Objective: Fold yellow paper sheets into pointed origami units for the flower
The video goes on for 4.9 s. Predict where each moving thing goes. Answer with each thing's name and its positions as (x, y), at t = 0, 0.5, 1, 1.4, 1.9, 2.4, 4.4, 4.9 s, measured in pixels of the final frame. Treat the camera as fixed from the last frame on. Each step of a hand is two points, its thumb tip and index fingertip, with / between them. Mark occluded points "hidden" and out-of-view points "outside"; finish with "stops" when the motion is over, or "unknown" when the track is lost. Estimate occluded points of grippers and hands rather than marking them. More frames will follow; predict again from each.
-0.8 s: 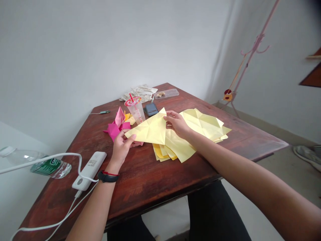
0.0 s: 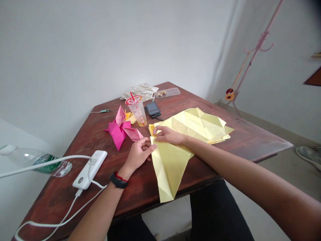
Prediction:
folded pale yellow paper sheet: (169, 165) (161, 165) (156, 165) (156, 164) (157, 165) (159, 166) (164, 172) (165, 174)
left hand: (157, 146)/(156, 142) (154, 144)/(154, 135) (151, 141)/(150, 132) (152, 143)/(155, 137) (153, 143)/(154, 140) (152, 144)/(153, 136) unknown

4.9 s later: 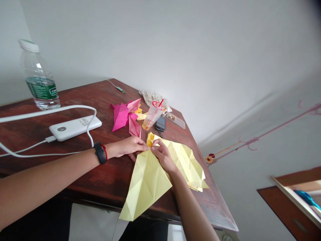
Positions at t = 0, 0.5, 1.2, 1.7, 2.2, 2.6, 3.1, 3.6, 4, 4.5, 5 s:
folded pale yellow paper sheet: (146, 182) (146, 181) (147, 181) (143, 182) (142, 179) (144, 182) (147, 186) (146, 185) (143, 182) (136, 177) (144, 178)

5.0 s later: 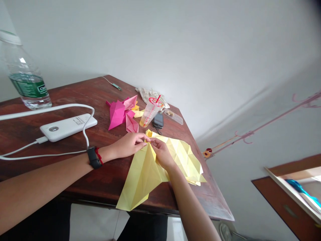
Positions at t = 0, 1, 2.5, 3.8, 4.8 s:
folded pale yellow paper sheet: (142, 175) (128, 174) (132, 173) (151, 153) (145, 145)
left hand: (147, 144)/(151, 143) (148, 143)/(151, 141) (152, 149)/(152, 141) (154, 123)/(152, 121) (142, 150)/(144, 151)
right hand: (148, 143)/(148, 143) (146, 146)/(148, 147) (151, 145)/(152, 156) (155, 141)/(149, 143) (152, 139)/(150, 142)

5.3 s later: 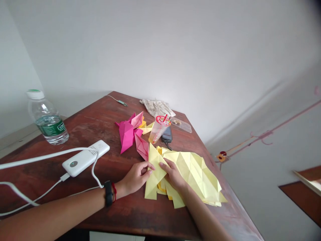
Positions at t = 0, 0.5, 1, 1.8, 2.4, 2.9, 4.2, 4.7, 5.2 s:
folded pale yellow paper sheet: (155, 170) (160, 160) (167, 153) (165, 156) (165, 158) (165, 158) (162, 158) stops
left hand: (153, 172)/(155, 172) (154, 176)/(155, 172) (150, 171)/(153, 165) (150, 163)/(144, 161) (149, 159)/(145, 157) (145, 154)/(146, 157) (147, 160)/(147, 162) (145, 157)/(145, 150) (148, 163)/(151, 157)
right hand: (160, 163)/(157, 163) (165, 157)/(162, 157) (171, 156)/(168, 151) (167, 158)/(163, 158) (171, 158)/(168, 155) (171, 155)/(167, 152) (168, 157)/(165, 151) stops

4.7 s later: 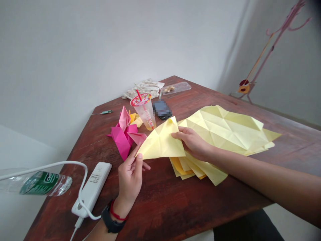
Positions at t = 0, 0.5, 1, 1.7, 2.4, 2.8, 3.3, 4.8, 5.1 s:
left hand: (142, 155)/(142, 146) (148, 159)/(150, 150) (154, 166)/(159, 162) (164, 172)/(157, 149) (159, 164)/(157, 153) (155, 159)/(156, 162) (150, 156)/(154, 170) (155, 160)/(156, 158) (152, 159)/(153, 149)

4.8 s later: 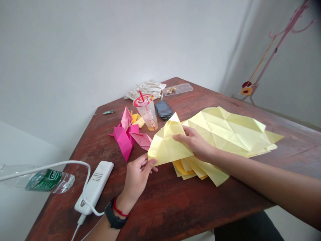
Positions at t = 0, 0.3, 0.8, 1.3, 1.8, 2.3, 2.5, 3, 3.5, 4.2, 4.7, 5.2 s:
folded pale yellow paper sheet: (169, 143) (170, 144) (174, 145) (173, 143) (170, 143) (168, 145) (167, 145) (166, 144) (160, 144) (160, 147) (180, 168) (174, 177)
left hand: (156, 160)/(158, 158) (154, 159)/(155, 150) (162, 169)/(165, 158) (161, 167)/(165, 162) (160, 165)/(161, 155) (158, 165)/(158, 163) (157, 165)/(157, 158) (156, 166)/(158, 165) (145, 171)/(147, 171) (148, 171)/(148, 173) (161, 172)/(164, 172) (167, 179)/(169, 177)
right hand: (173, 138)/(168, 132) (173, 138)/(168, 131) (173, 139)/(168, 131) (173, 137)/(168, 133) (173, 137)/(171, 133) (182, 124)/(185, 127) (181, 127)/(183, 129) (178, 130)/(181, 130) (179, 140)/(186, 135) (182, 141)/(182, 141) (176, 139)/(183, 133) (170, 146)/(176, 144)

